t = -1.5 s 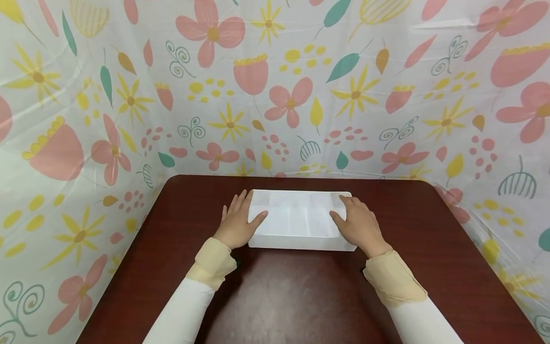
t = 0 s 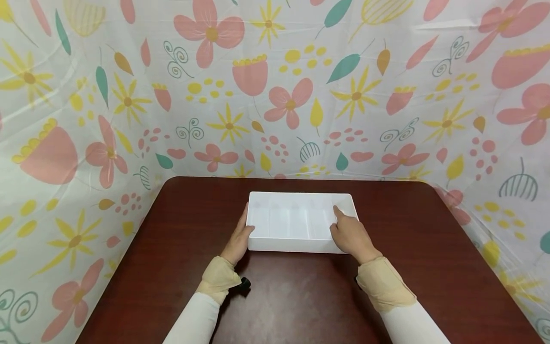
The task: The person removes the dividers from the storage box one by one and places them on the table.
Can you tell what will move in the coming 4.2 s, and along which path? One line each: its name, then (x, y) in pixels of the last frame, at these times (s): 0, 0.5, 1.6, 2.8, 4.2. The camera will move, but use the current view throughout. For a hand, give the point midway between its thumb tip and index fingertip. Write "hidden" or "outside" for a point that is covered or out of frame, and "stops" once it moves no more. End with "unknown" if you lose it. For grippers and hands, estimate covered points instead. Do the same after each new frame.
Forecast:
white plastic divider: (332, 215) (331, 215) (339, 206) (379, 205) (362, 223)
right hand: (345, 214) (344, 211) (353, 202) (402, 210) (385, 233)

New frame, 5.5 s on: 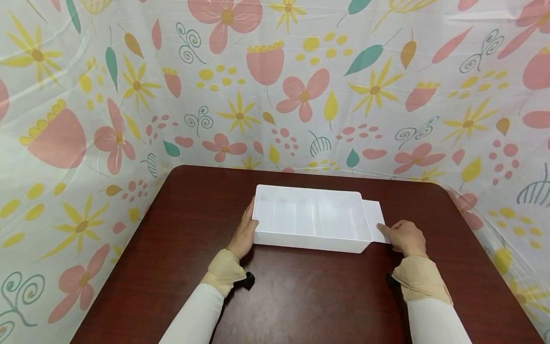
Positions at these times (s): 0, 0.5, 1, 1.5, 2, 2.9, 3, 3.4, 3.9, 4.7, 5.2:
white plastic divider: (317, 214) (317, 214) (317, 214) (317, 214) (317, 214) (317, 214) (317, 214) (318, 213) (320, 207) (327, 199) (345, 202)
right hand: (394, 231) (394, 224) (382, 211) (349, 213) (330, 214) (328, 218) (328, 218) (329, 217) (330, 210) (339, 201) (365, 202)

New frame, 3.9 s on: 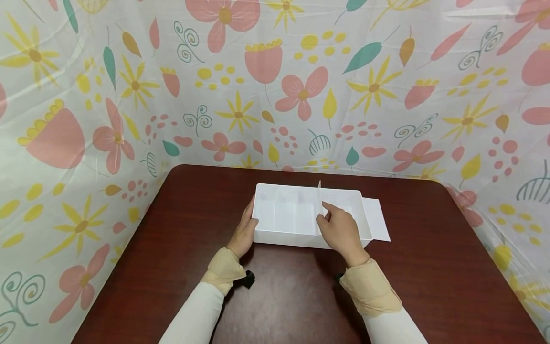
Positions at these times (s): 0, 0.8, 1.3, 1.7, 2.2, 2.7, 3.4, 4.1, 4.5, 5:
white plastic divider: (319, 205) (326, 197) (344, 200) (363, 199) (385, 199) (401, 204) (401, 212) (399, 217) stops
right hand: (329, 208) (339, 199) (364, 200) (383, 202) (406, 206) (417, 213) (419, 222) (421, 229) stops

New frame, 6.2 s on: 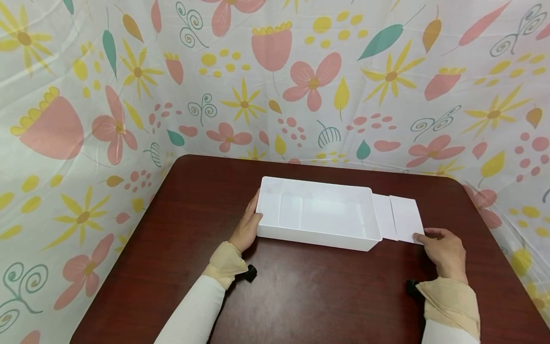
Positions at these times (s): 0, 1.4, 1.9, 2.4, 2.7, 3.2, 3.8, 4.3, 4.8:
right hand: (430, 232) (376, 207) (336, 209) (313, 208) (309, 210) (311, 210) (313, 208) (313, 207) (313, 202)

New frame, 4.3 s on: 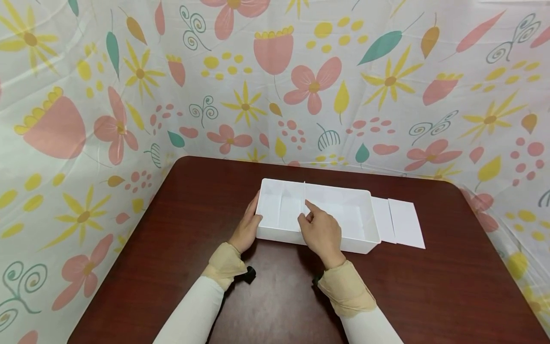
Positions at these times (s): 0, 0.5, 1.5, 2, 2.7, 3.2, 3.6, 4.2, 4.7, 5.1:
white plastic divider: (304, 204) (305, 201) (311, 195) (320, 199) (346, 220) (377, 225) (400, 228) (407, 247) (394, 269) (387, 276)
right hand: (313, 208) (313, 204) (325, 197) (333, 199) (367, 217) (403, 232) (426, 238) (436, 254) (419, 269) (412, 276)

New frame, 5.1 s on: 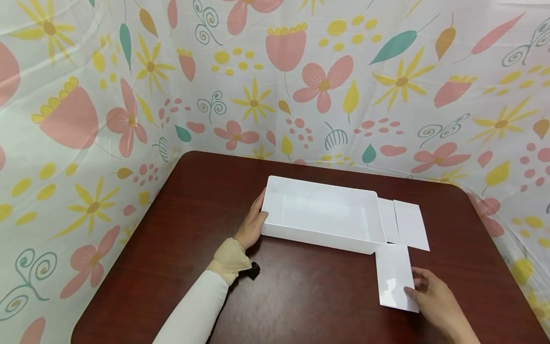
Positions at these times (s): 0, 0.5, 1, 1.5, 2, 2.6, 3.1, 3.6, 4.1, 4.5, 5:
right hand: (417, 278) (411, 275) (409, 270) (410, 269) (409, 267) (406, 246) (357, 230) (313, 215) (297, 204) stops

